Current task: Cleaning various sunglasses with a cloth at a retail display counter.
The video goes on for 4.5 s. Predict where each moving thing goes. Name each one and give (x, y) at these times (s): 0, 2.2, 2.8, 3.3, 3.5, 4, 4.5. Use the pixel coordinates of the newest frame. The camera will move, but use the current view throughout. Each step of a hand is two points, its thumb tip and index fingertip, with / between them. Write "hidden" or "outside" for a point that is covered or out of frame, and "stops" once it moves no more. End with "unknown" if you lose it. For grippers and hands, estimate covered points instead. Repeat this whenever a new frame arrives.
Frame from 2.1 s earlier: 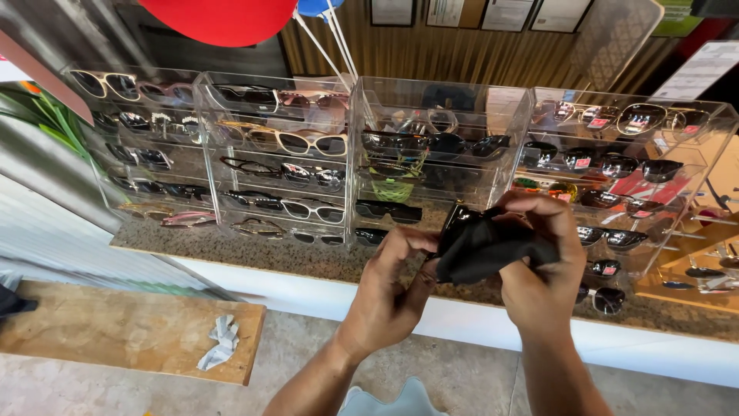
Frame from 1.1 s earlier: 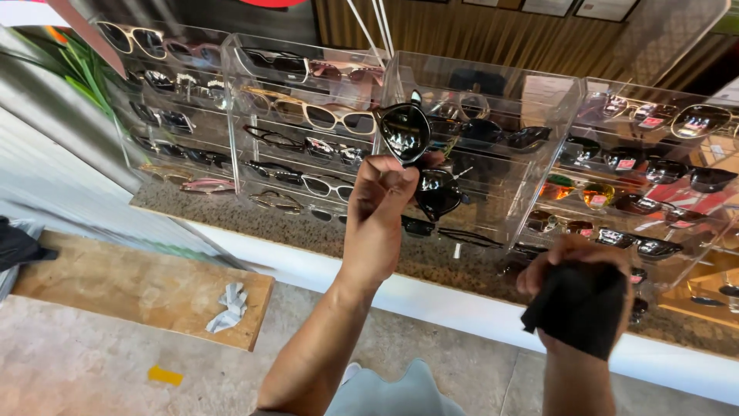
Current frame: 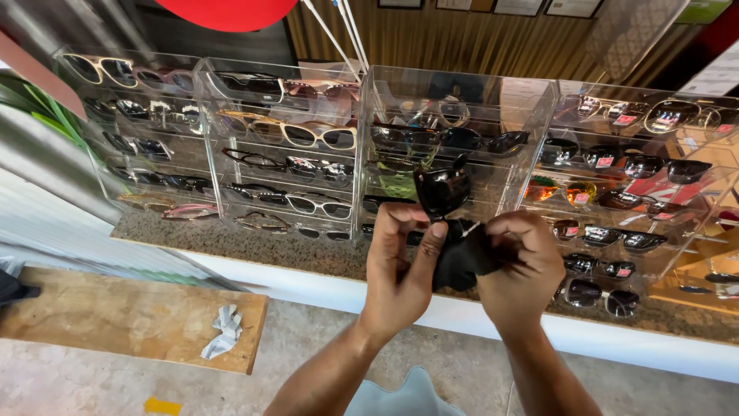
black cleaning cloth: (464, 257) (492, 392) outside (478, 273) (476, 262) (484, 251) (481, 303)
black rounded sunglasses: (448, 206) (504, 103) (496, 101) stops
dark tortoiseshell sunglasses with tag: (461, 245) (461, 245) (461, 245) (461, 245) (463, 243) (465, 232) (443, 277)
left hand: (440, 231)/(428, 218) (497, 94)/(500, 97) (425, 198)/(426, 181) (395, 344)/(399, 340) (383, 342)/(386, 335) (386, 331)/(390, 323) (431, 299)/(439, 282)
right hand: (472, 235)/(491, 232) (505, 396)/(510, 391) outside (484, 272)/(477, 249) (480, 265)/(475, 246) (484, 249)/(476, 233) (472, 291)/(460, 279)

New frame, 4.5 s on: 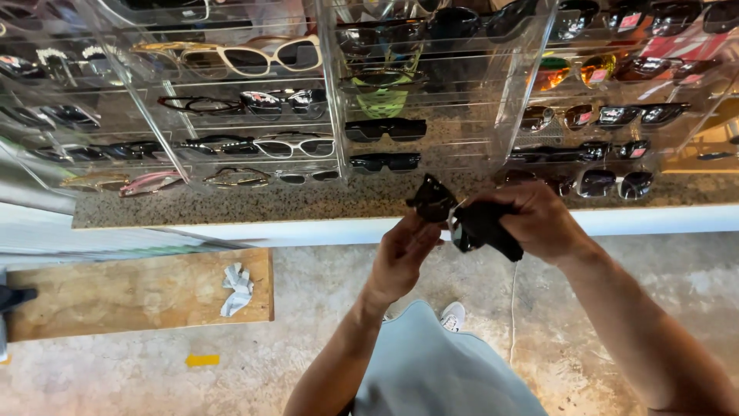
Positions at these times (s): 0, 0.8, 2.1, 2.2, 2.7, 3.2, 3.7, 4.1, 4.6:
black cleaning cloth: (490, 228) (499, 276) (505, 217) (478, 241) (472, 239) (488, 218) (452, 256) (451, 258) (472, 312)
dark tortoiseshell sunglasses with tag: (445, 211) (404, 218) (452, 238) (449, 240) (435, 243) (434, 247) (420, 239) (416, 241) (355, 222)
left hand: (433, 233)/(438, 213) (404, 222)/(401, 203) (442, 245)/(441, 220) (441, 243)/(440, 219) (427, 244)/(425, 223) (428, 244)/(426, 225) (420, 244)/(416, 221) (415, 244)/(411, 220) (361, 221)/(349, 205)
right hand: (477, 217)/(462, 206) (503, 259)/(486, 242) (498, 202)/(506, 196) (462, 230)/(476, 226) (475, 228)/(480, 229) (489, 199)/(500, 198) (440, 237)/(454, 234) (442, 238)/(459, 237) (478, 325)/(476, 325)

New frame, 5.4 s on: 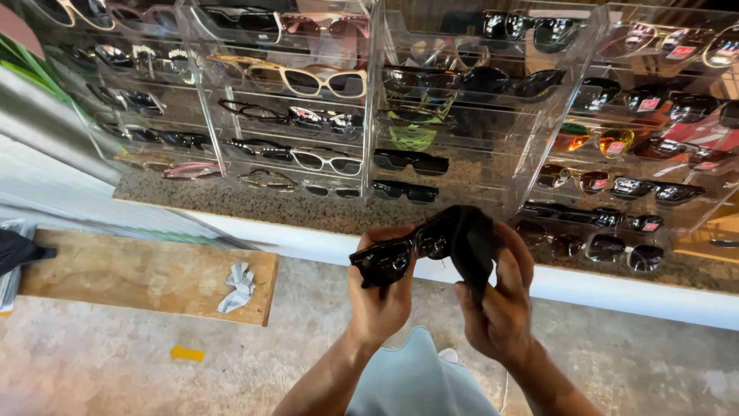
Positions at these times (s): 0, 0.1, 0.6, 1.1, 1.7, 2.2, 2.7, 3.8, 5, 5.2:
black cleaning cloth: (472, 245) (462, 258) (456, 251) (447, 246) (417, 257) (411, 259) (427, 248) (412, 263) (431, 250) (417, 259)
dark tortoiseshell sunglasses with tag: (410, 246) (412, 248) (415, 258) (409, 262) (440, 243) (445, 227) (393, 253) (447, 230) (396, 267) (387, 264)
left hand: (412, 249)/(409, 234) (414, 252)/(414, 235) (420, 259)/(419, 241) (431, 269)/(431, 247) (431, 275)/(424, 243) (425, 264)/(419, 241) (415, 255)/(415, 233) (428, 266)/(424, 239) (423, 269)/(415, 239) (423, 267)/(414, 240)
right hand: (457, 280)/(459, 263) (447, 289)/(451, 273) (450, 282)/(453, 251) (438, 280)/(436, 251) (412, 285)/(407, 256) (407, 306)/(405, 278) (418, 306)/(419, 279) (408, 307)/(410, 285) (416, 290)/(415, 260) (402, 308)/(402, 277)

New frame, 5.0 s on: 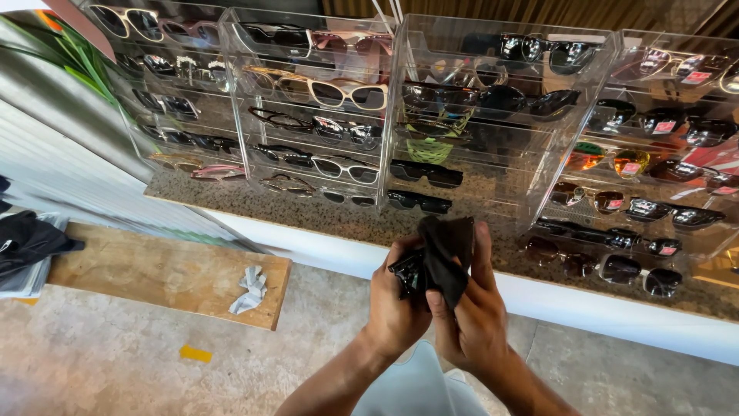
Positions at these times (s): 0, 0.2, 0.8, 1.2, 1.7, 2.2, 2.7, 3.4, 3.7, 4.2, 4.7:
black cleaning cloth: (446, 254) (431, 262) (443, 266) (424, 267) (420, 282) (495, 299) (475, 256) (464, 259) (500, 268) (504, 260) (506, 258)
dark tortoiseshell sunglasses with tag: (411, 269) (402, 267) (408, 261) (461, 230) (441, 235) (415, 247) (422, 269) (411, 269) (413, 253) (442, 258) (446, 255)
left hand: (437, 273)/(431, 244) (437, 271)/(429, 245) (435, 262)/(422, 235) (433, 267)/(431, 252) (428, 262)/(427, 237) (417, 252)/(412, 242) (433, 264)/(434, 245) (428, 266)/(432, 253) (415, 256)/(417, 238) (441, 265)/(448, 250) (441, 269)/(449, 267)
right hand: (429, 293)/(430, 264) (415, 309)/(416, 279) (437, 306)/(436, 279) (422, 311)/(419, 283) (424, 340)/(421, 314) (498, 297)/(484, 285) (470, 274)/(468, 249) (455, 281)/(456, 261) (519, 271)/(509, 262) (498, 278)/(498, 272) (505, 270)/(505, 258)

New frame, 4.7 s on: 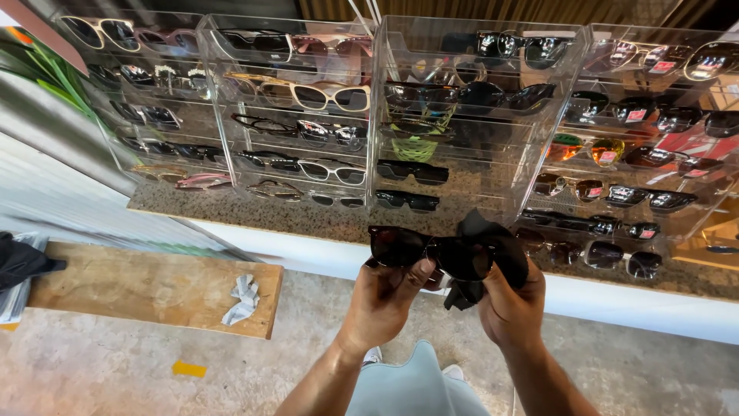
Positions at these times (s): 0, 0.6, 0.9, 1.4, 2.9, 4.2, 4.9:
black cleaning cloth: (491, 252) (470, 248) (467, 247) (475, 251) (497, 282) (515, 293) (534, 252)
dark tortoiseshell sunglasses with tag: (432, 252) (440, 223) (438, 220) (435, 215) (426, 286) (427, 297) (417, 280)
left hand: (428, 266)/(435, 263) (411, 273)/(417, 273) (403, 277)/(412, 279) (391, 282)/(398, 237) (409, 277)/(426, 274) (403, 303)/(414, 290) (394, 293)/(403, 275)
right hand: (491, 264)/(489, 252) (493, 233)/(479, 219) (496, 232)/(478, 221) (499, 229)/(475, 226) (497, 289)/(477, 274) (517, 298)/(508, 296) (532, 271)/(531, 262)

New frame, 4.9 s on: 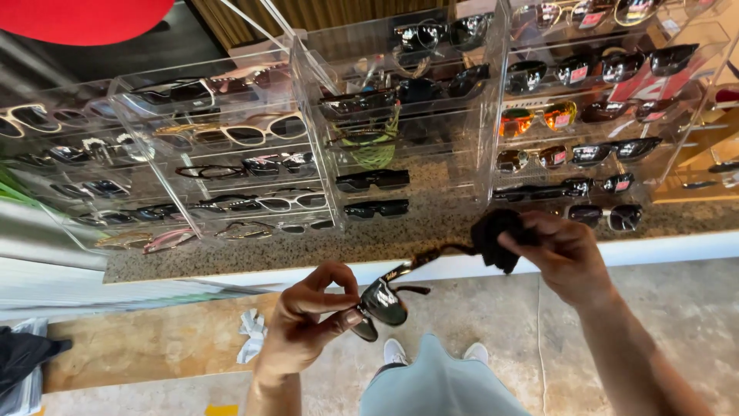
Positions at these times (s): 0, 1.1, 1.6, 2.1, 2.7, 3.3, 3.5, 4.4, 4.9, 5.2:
black cleaning cloth: (500, 239) (442, 303) (483, 289) (428, 271) (427, 306) (431, 258) (430, 262) (429, 251) (432, 252) hidden
dark tortoiseshell sunglasses with tag: (381, 304) (410, 333) (377, 330) (380, 255) (386, 258) (374, 260) (381, 264) (357, 264) (367, 266) (378, 265)
left hand: (362, 322)/(364, 304) (388, 348)/(390, 332) (359, 345)/(358, 327) (371, 273)/(371, 258) (373, 274)/(380, 262) (359, 278)/(359, 266) (367, 279)/(370, 265) (342, 281)/(344, 267) (356, 283)/(355, 267) (364, 280)/(366, 265)
right hand: (502, 259)/(500, 250) (450, 329)/(433, 303) (495, 296)/(480, 286) (425, 299)/(433, 294) (416, 334)/(424, 300) (439, 268)/(437, 260) (436, 271)/(432, 262) (427, 256)/(428, 251) (440, 258)/(437, 250) (396, 308)/(396, 300)

